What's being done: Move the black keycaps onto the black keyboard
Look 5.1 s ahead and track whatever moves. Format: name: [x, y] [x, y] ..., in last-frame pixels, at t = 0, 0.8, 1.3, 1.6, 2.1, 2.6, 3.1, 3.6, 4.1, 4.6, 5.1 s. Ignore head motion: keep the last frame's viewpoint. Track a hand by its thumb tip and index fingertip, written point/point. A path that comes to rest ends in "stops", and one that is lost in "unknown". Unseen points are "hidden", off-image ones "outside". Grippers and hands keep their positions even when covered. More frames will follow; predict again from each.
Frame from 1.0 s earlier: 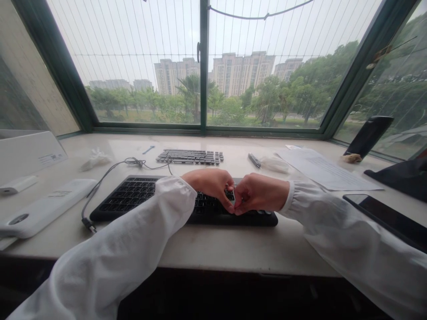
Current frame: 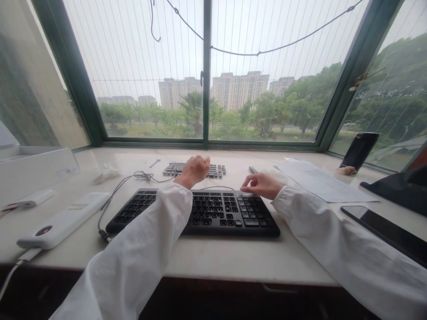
black keycap: hidden hidden hidden [219, 176] [222, 172] [235, 178] [236, 177] [236, 178] [231, 193] [233, 215] [232, 219]
left hand: [211, 156]/[204, 173] [211, 162]/[206, 171] [213, 165]/[207, 171] [213, 166]/[207, 173] [216, 166]/[210, 174] [236, 185]/[235, 171] [237, 182]/[238, 179] [240, 182]/[234, 179] [234, 201]/[227, 196] [229, 217]/[233, 214] [229, 221]/[234, 220]
right hand: [241, 191]/[244, 191] [223, 178]/[226, 176] [220, 178]/[223, 177] [218, 179]/[220, 178] [221, 173]/[224, 174] [236, 177]/[237, 181] [236, 176]/[235, 180] [236, 178]/[231, 179] [234, 196]/[233, 196] [234, 217]/[234, 218] [236, 220]/[235, 218]

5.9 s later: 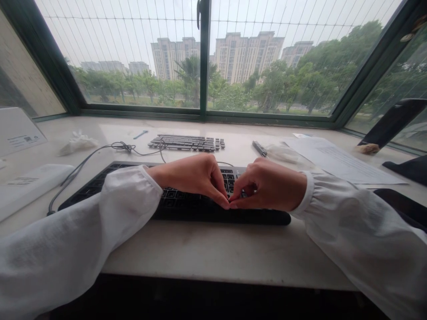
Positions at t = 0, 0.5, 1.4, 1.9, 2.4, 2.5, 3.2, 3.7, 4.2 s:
left hand: [227, 207]/[226, 201] [229, 211]/[224, 207] [230, 211]/[225, 205] [228, 206]/[223, 201] [229, 206]/[224, 204] [229, 206]/[224, 204] [228, 209]/[224, 206] [228, 209]/[227, 206] [229, 187]/[223, 185]
right hand: [232, 206]/[234, 206] [233, 207]/[235, 208] [232, 205]/[232, 207] [233, 204]/[231, 203] [234, 205]/[232, 204] [233, 205]/[231, 204] [232, 207]/[232, 206] [235, 206]/[232, 208] [236, 182]/[235, 183]

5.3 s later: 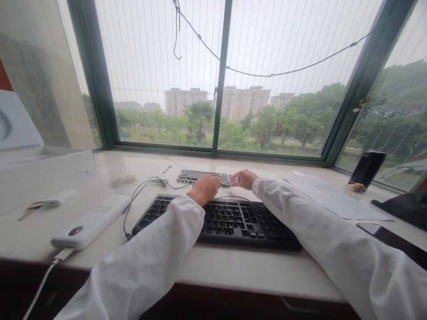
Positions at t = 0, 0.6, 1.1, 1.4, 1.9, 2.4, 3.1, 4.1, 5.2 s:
black keycap: hidden [230, 184] [239, 193] [248, 204] [249, 205] [248, 219] [244, 230] stops
left hand: [216, 185]/[219, 188] [220, 183]/[219, 188] [235, 191]/[236, 188] [246, 206]/[251, 205] [250, 208]/[250, 204] [250, 219]/[249, 218] [245, 229]/[245, 228] [246, 232]/[242, 229] [247, 233]/[242, 229]
right hand: [232, 185]/[231, 182] [231, 187]/[231, 185] [240, 195]/[241, 194] [250, 207]/[249, 208] [253, 206]/[251, 208] [251, 219]/[249, 222] [248, 232]/[245, 230] stops

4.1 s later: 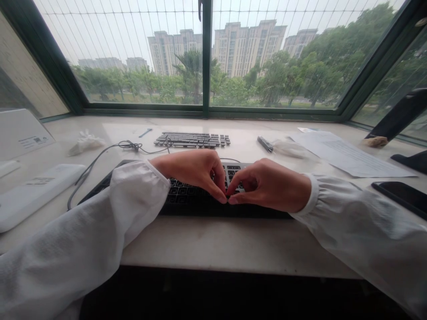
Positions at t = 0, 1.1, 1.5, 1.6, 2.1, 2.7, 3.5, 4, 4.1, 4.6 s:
black keycap: hidden hidden hidden hidden hidden hidden [224, 144] [223, 144] [225, 144] [237, 164]
left hand: [227, 202]/[223, 198] [228, 202]/[224, 197] [228, 204]/[225, 199] [229, 204]/[225, 199] [230, 205]/[225, 198] [210, 151]/[200, 157] [205, 147]/[198, 151] [205, 147]/[198, 150] [206, 146]/[198, 150] [224, 159]/[222, 160]
right hand: [230, 202]/[228, 196] [231, 203]/[229, 197] [230, 203]/[231, 199] [231, 203]/[231, 200] [231, 203]/[231, 201] [244, 156]/[245, 158] [223, 145]/[224, 142] [223, 146]/[225, 144] [222, 146]/[225, 144] [238, 165]/[239, 165]

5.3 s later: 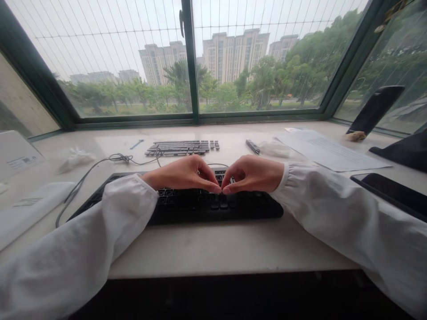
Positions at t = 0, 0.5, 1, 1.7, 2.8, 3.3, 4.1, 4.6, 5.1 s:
left hand: [220, 191]/[217, 191] [221, 194]/[218, 193] [222, 197]/[218, 194] [224, 199]/[218, 195] [221, 200]/[206, 183] [199, 159]/[188, 163] [186, 155]/[188, 161] [186, 154]/[189, 160] [190, 154]/[189, 164]
right hand: [224, 194]/[224, 191] [225, 197]/[226, 193] [226, 198]/[226, 194] [225, 197]/[227, 194] [223, 198]/[228, 195] [234, 156]/[240, 159] [211, 148]/[213, 142] [211, 151]/[212, 145] [215, 160]/[216, 152]

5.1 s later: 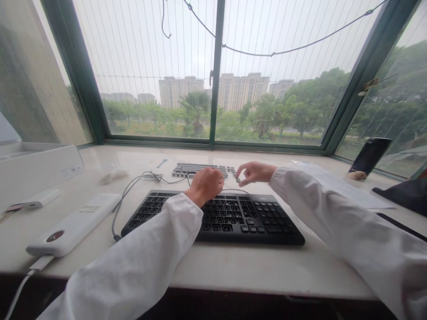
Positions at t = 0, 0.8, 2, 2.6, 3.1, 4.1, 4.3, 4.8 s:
black keycap: [238, 180] [247, 210] [247, 208] [245, 209] [246, 209] [246, 210] [247, 209] [254, 213]
left hand: [219, 180]/[217, 188] [230, 188]/[221, 195] [242, 207]/[245, 211] [237, 207]/[247, 212] [236, 208]/[245, 214] [237, 209]/[233, 215] [237, 211]/[234, 216] [235, 193]/[234, 200]
right hand: [240, 187]/[237, 179] [250, 219]/[245, 206] [249, 214]/[244, 207] [249, 218]/[244, 207] [248, 218]/[245, 207] [249, 219]/[246, 208] [248, 219]/[248, 211] [251, 197]/[250, 196]

